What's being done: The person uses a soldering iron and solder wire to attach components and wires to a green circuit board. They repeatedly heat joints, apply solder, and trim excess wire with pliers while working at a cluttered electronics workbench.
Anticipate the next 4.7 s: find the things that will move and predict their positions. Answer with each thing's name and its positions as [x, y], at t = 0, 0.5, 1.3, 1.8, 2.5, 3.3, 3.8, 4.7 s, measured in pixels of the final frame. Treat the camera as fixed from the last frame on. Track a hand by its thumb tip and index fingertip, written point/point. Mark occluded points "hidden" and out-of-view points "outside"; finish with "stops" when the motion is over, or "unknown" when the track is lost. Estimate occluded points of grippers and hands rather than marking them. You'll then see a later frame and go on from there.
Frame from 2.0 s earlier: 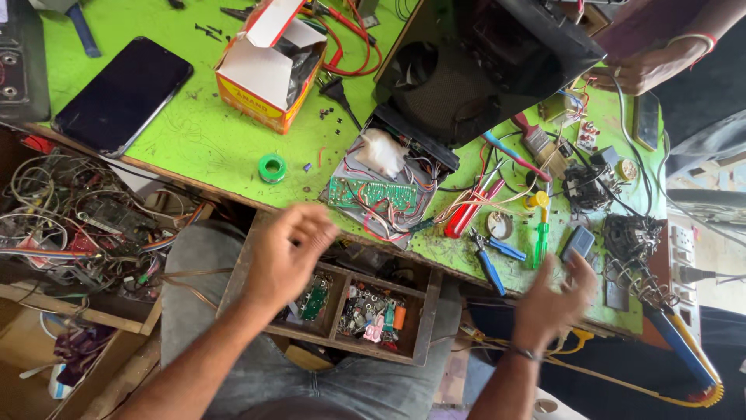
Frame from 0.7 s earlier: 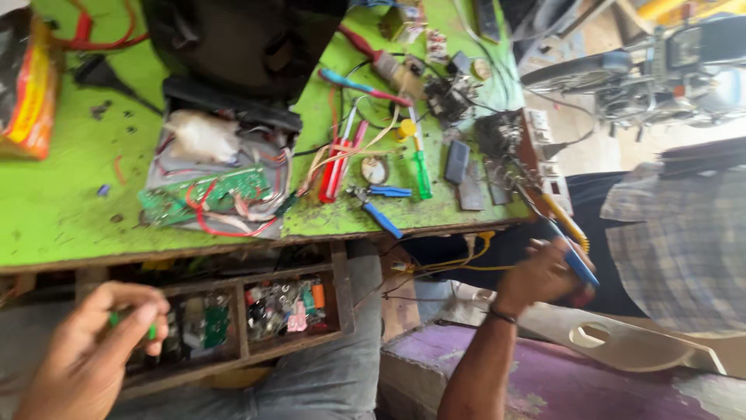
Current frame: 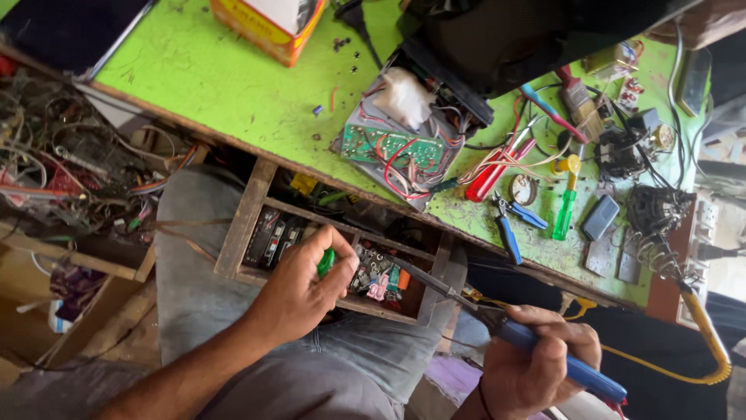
green solder wire spool: [325, 261] [334, 269] [334, 266] [340, 255] [339, 254] [341, 261] stops
blue-handled soldering iron: [501, 325] [500, 326] [518, 322] [489, 281] [502, 327] [484, 328] [482, 329] [476, 327]
left hand: [356, 264]/[349, 261] [364, 275]/[349, 272] [363, 268]/[350, 266] [368, 255]/[353, 249] [369, 254]/[359, 256] [370, 261]/[358, 264] stops
right hand: [562, 345]/[548, 335] [560, 344]/[549, 335] [578, 340]/[572, 331] [513, 298]/[501, 294] [556, 349]/[534, 336] [539, 355]/[526, 336] [535, 355]/[523, 339] [529, 350]/[517, 331]

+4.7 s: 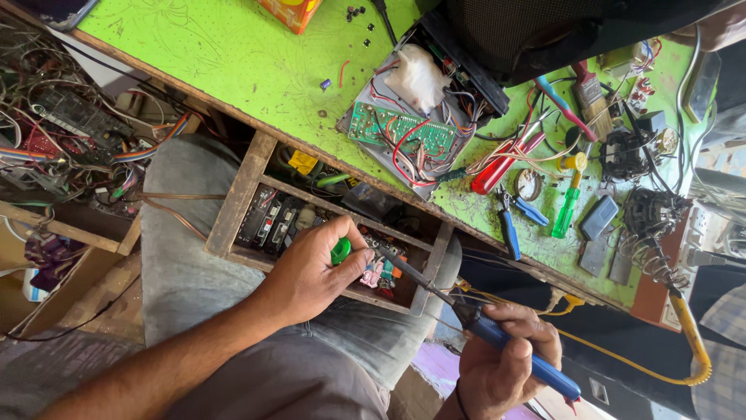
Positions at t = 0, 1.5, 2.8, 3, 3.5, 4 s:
green solder wire spool: [340, 250] [284, 74] stops
blue-handled soldering iron: [476, 322] [499, 290] stops
red lead wire: [394, 152] [423, 179] stops
left hand: [370, 254]/[356, 254] [416, 183]/[409, 182] [419, 196]/[408, 198] stops
right hand: [526, 348]/[513, 327] [518, 328]/[532, 315] [528, 324]/[531, 304] stops

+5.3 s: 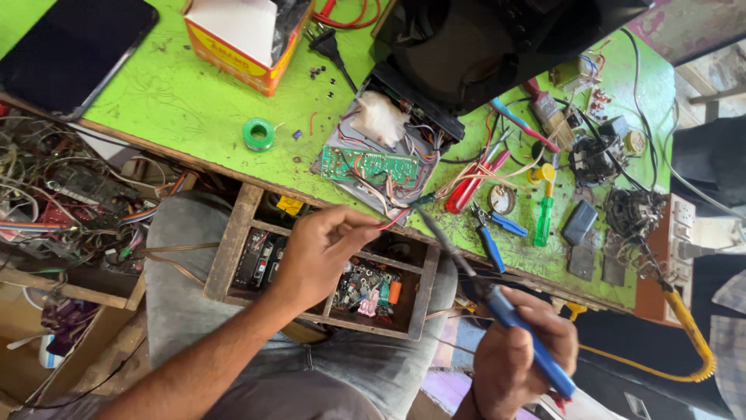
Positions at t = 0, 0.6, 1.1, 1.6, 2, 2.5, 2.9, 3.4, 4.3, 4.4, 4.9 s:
blue-handled soldering iron: [492, 296] [466, 269] [448, 258] [428, 222] [418, 218] [418, 217] [419, 216] [418, 216] [423, 211] [419, 212] [421, 220]
red lead wire: [393, 220] [359, 205] stops
left hand: [373, 233]/[374, 228] [338, 184]/[328, 182] [336, 188]/[324, 189] [335, 178]/[321, 178] stops
right hand: [524, 335]/[527, 313] [501, 308]/[505, 282] [476, 288]/[484, 266] [450, 241]/[463, 228] [440, 235]/[451, 221] [440, 234]/[452, 219] [439, 232]/[450, 219] [439, 232]/[450, 219] [432, 229]/[448, 215] [430, 233]/[446, 219] [437, 240]/[449, 226]

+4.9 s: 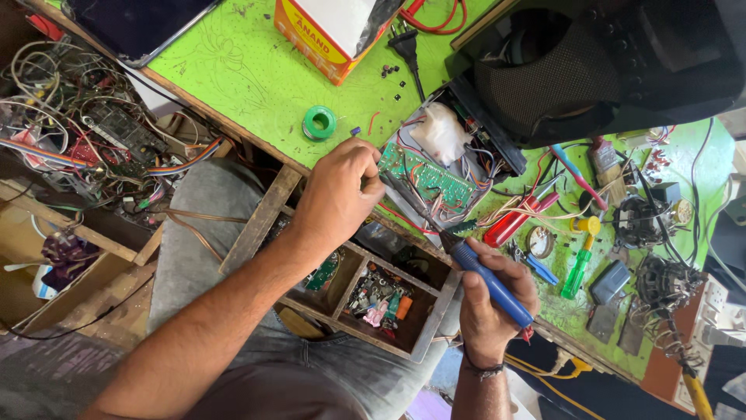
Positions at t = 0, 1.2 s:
right hand: [470, 275]/[484, 262] [489, 285]/[501, 271]

